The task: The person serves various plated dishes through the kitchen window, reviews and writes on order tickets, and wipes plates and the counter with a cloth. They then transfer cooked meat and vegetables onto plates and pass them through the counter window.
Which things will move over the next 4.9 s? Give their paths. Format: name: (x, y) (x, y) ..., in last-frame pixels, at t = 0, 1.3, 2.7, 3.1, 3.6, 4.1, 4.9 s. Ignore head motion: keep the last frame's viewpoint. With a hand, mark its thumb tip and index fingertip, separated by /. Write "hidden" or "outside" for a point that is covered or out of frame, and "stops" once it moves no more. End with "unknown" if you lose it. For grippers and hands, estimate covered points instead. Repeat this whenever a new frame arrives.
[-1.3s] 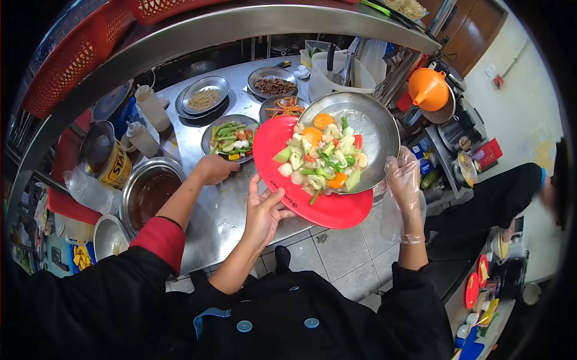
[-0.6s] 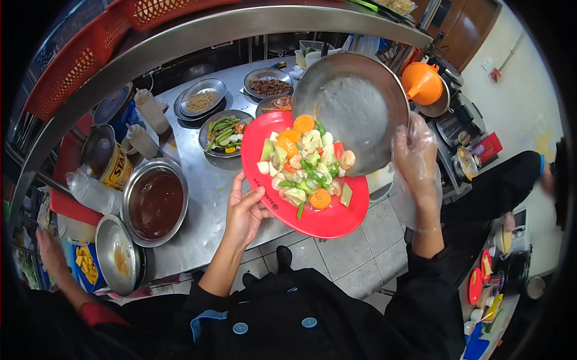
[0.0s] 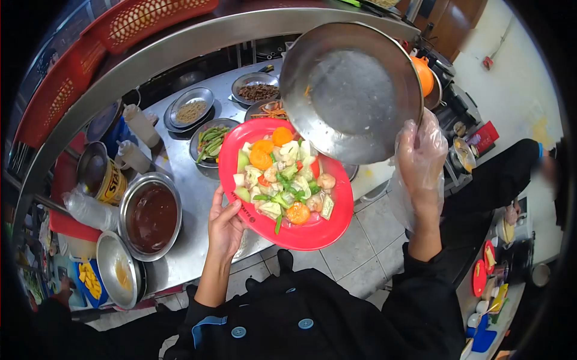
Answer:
red oval plate: (286, 184) (425, 352) outside outside outside outside hidden
round steel dish: (351, 93) (408, 295) hidden hidden hidden hidden hidden
mixed vegetables with shrimp: (283, 178) (428, 350) outside outside outside outside hidden
left hand: (237, 202)/(230, 182) (417, 337)/(429, 321) outside outside outside (489, 343)/(492, 341) unknown
right hand: (408, 125)/(412, 106) outside unknown

